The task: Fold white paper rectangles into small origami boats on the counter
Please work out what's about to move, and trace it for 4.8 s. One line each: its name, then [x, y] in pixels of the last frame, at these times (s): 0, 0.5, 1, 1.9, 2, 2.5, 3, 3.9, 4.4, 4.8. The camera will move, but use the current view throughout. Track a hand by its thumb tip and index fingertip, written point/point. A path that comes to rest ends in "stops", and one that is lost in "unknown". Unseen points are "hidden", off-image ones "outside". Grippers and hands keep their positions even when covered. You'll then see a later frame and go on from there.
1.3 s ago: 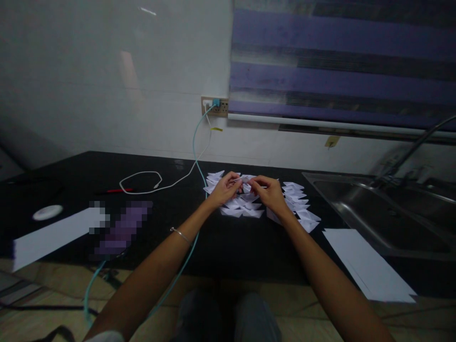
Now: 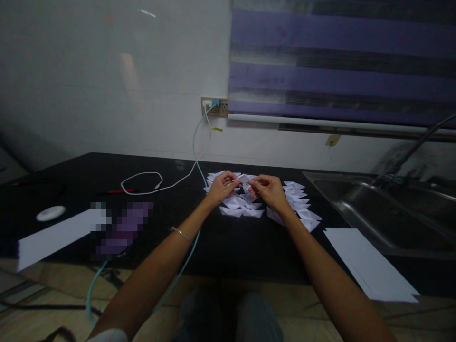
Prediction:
small white origami boat: [244, 180] [241, 176] [242, 178] [243, 181] [243, 181] [245, 185] [246, 188] [247, 185] [243, 185] [242, 190]
left hand: [242, 181]/[236, 182] [239, 179]/[234, 180] [241, 182]/[236, 182] [245, 186]/[234, 178] [245, 187]/[234, 178] [245, 184]/[239, 198] [248, 189]/[240, 203] [246, 187]/[236, 197] [247, 188]/[244, 190] [245, 186]/[238, 195]
right hand: [248, 181]/[249, 184] [249, 184]/[249, 180] [248, 186]/[250, 183] [246, 184]/[248, 178] [246, 185]/[248, 178] [244, 187]/[246, 182] [246, 185]/[247, 188] [249, 180]/[248, 181] [243, 186]/[242, 180] [242, 192]/[237, 188]

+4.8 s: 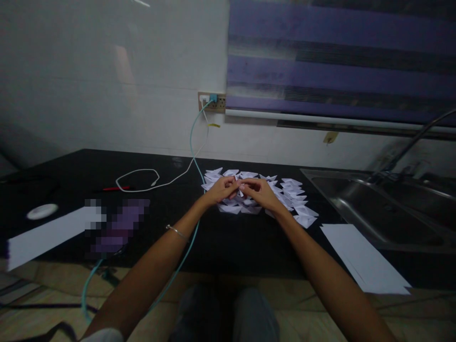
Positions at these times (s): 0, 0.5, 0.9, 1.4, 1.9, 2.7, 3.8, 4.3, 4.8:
left hand: [243, 183]/[235, 192] [243, 185]/[237, 191] [241, 187]/[236, 185] [234, 184]/[237, 181] [238, 185]/[239, 174] [242, 185]/[236, 195] [245, 189]/[237, 199] [246, 190]/[234, 201] [241, 181]/[236, 190]
right hand: [240, 189]/[234, 185] [240, 190]/[234, 185] [244, 188]/[237, 182] [242, 182]/[237, 185] [240, 186]/[242, 176] [241, 186]/[238, 182] [243, 180]/[243, 179] [244, 179]/[244, 181] [242, 183]/[239, 185]

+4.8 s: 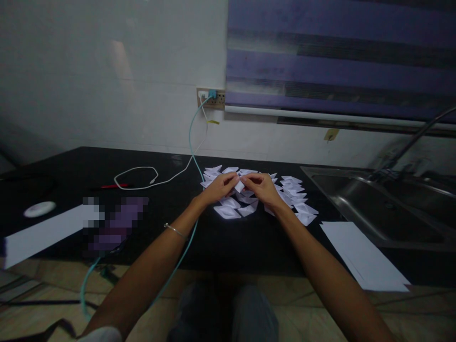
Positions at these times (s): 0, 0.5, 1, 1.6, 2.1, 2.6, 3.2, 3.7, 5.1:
small white origami boat: [239, 185] [239, 181] [240, 172] [237, 171] [233, 172] [229, 172] [233, 174] [236, 176] [239, 185]
left hand: [241, 179]/[235, 188] [240, 175]/[233, 185] [233, 166]/[230, 179] [229, 161]/[228, 165] [242, 175]/[240, 181] [241, 172]/[237, 184] [240, 171]/[238, 188] [232, 166]/[226, 187] [245, 188]/[231, 197]
right hand: [241, 180]/[239, 183] [242, 175]/[239, 179] [253, 168]/[249, 170] [248, 172]/[249, 176] [246, 175]/[247, 177] [243, 177]/[242, 182] [243, 177]/[242, 187] [245, 175]/[243, 184] [242, 190]/[241, 191]

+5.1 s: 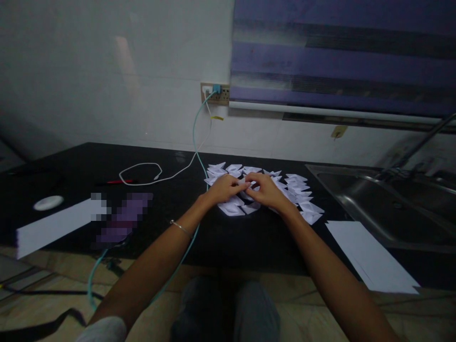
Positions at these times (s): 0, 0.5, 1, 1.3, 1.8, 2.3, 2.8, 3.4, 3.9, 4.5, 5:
small white origami boat: [243, 181] [247, 177] [231, 182] [206, 189] [208, 189] [212, 192] [212, 192] [212, 192] [212, 192] hidden hidden
white paper rectangle: [370, 255] [370, 255] [370, 255] [370, 255] [370, 255] [370, 255] [370, 255] [355, 253] [371, 260] [296, 174] [251, 137]
left hand: [249, 185]/[234, 194] [232, 179]/[220, 187] [198, 201]/[201, 199] [192, 199]/[194, 198] [191, 199]/[194, 197] [192, 199]/[194, 197] [192, 199]/[194, 197] [191, 199]/[193, 198] [194, 198]/[192, 197] [263, 195]/[247, 144] [233, 131]/[248, 135]
right hand: [246, 187]/[245, 188] [249, 181]/[246, 182] [231, 182]/[229, 181] [212, 189]/[211, 189] [216, 191]/[213, 188] [264, 192]/[264, 186] [347, 256]/[345, 241] [359, 258]/[347, 241] [376, 250]/[367, 239] [316, 180]/[316, 175] [260, 144]/[260, 141]

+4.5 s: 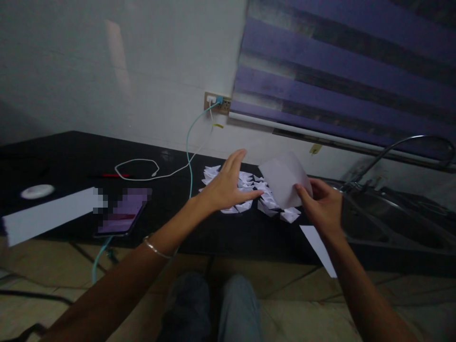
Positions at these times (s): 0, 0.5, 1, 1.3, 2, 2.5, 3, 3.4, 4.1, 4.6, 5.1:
white paper rectangle: [285, 180] [251, 148] [234, 172] [234, 172] [235, 170] [235, 169] [235, 169] [236, 169] [236, 170] [233, 173] [232, 170]
left hand: [258, 194]/[249, 154] [235, 141]/[245, 144] [238, 174]/[241, 174] [238, 176]/[238, 178] [237, 172]/[236, 175] [239, 172]/[238, 171] [238, 176]/[237, 178] [237, 174]/[236, 176] [237, 175]/[229, 188] [235, 174]/[228, 185] [233, 166]/[231, 174]
right hand: [297, 185]/[297, 182] [256, 153]/[255, 151] [242, 176]/[239, 173] [246, 168]/[241, 168] [240, 169]/[243, 179] [243, 167]/[243, 179] [245, 167]/[245, 180] [241, 170]/[243, 181] [241, 172]/[245, 182] [238, 174]/[242, 183] [237, 173]/[240, 182]

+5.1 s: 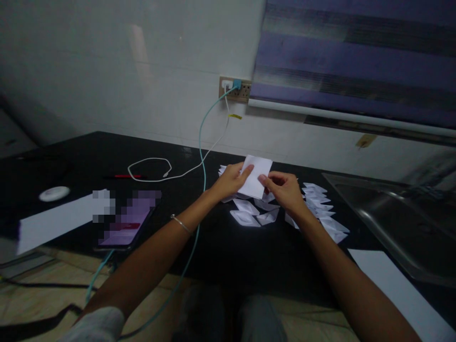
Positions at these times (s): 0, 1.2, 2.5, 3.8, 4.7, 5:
left hand: [255, 167]/[251, 177] [247, 162]/[241, 173] [245, 172]/[250, 171] [258, 174]/[255, 182] [258, 179]/[253, 190] [254, 177]/[246, 188]
right hand: [260, 177]/[263, 187] [258, 183]/[265, 195] [264, 179]/[261, 172] [259, 180]/[256, 178] [262, 178]/[259, 186] [262, 179]/[259, 186]

